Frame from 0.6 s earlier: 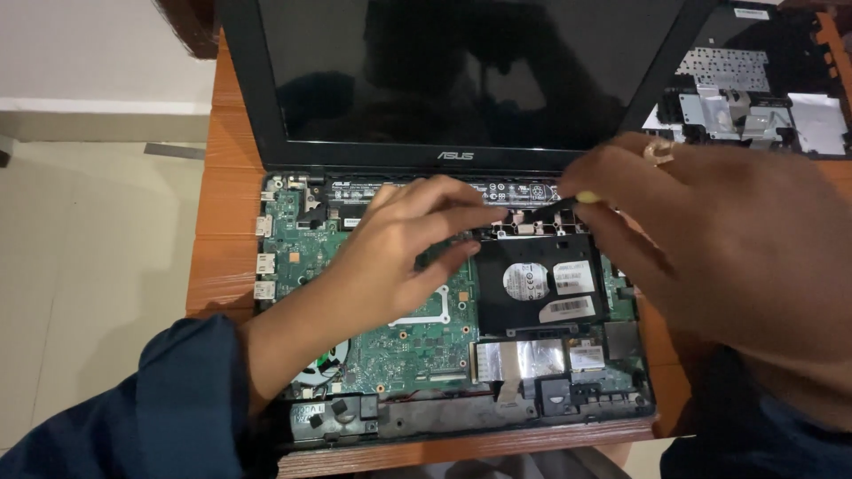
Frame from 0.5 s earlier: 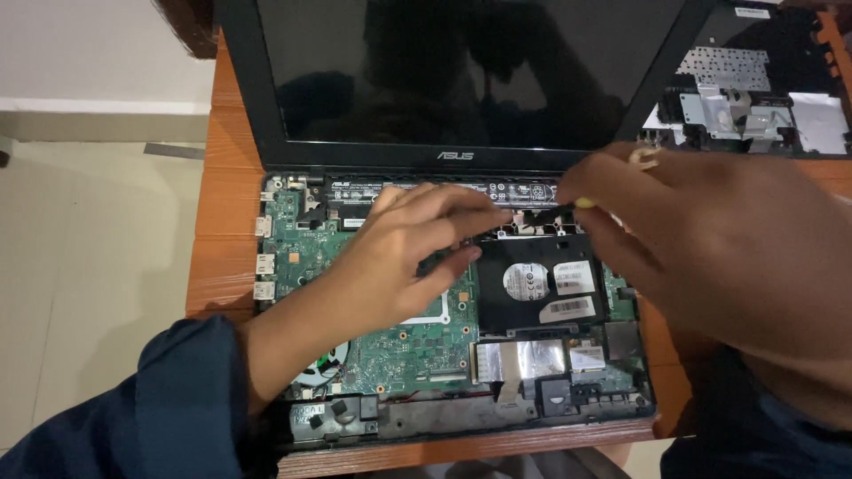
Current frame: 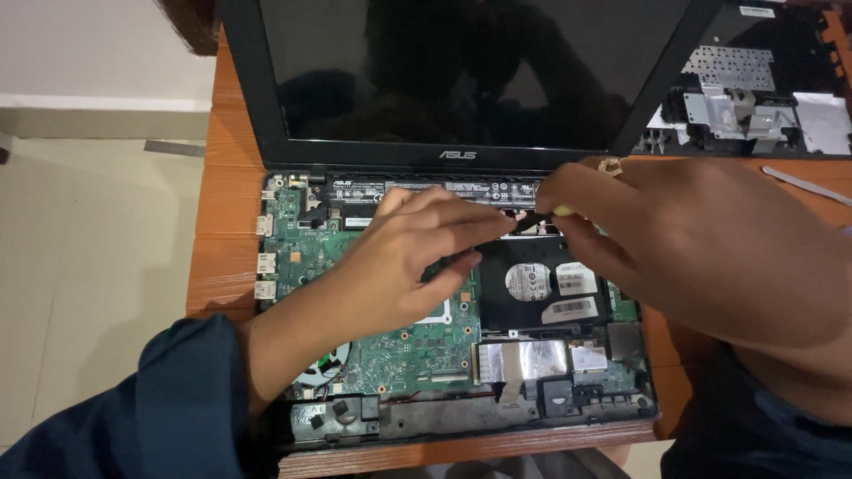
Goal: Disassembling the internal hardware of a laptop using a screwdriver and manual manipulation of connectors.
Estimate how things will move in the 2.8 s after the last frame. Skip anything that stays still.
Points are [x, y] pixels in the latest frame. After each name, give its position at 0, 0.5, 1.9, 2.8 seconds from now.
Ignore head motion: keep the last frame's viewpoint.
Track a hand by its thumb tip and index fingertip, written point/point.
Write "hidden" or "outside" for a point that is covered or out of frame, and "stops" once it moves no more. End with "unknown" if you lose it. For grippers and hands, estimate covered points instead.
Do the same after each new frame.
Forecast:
black pry tool with yellow-green handle: [546, 216] [552, 212] [528, 222] hidden
left hand: [477, 260]/[516, 228] [475, 258]/[518, 231] [479, 262]/[517, 231] [531, 230]/[550, 226]
right hand: [571, 229]/[569, 213] [592, 209]/[577, 190] [605, 235]/[542, 223] [544, 259]/[564, 218]

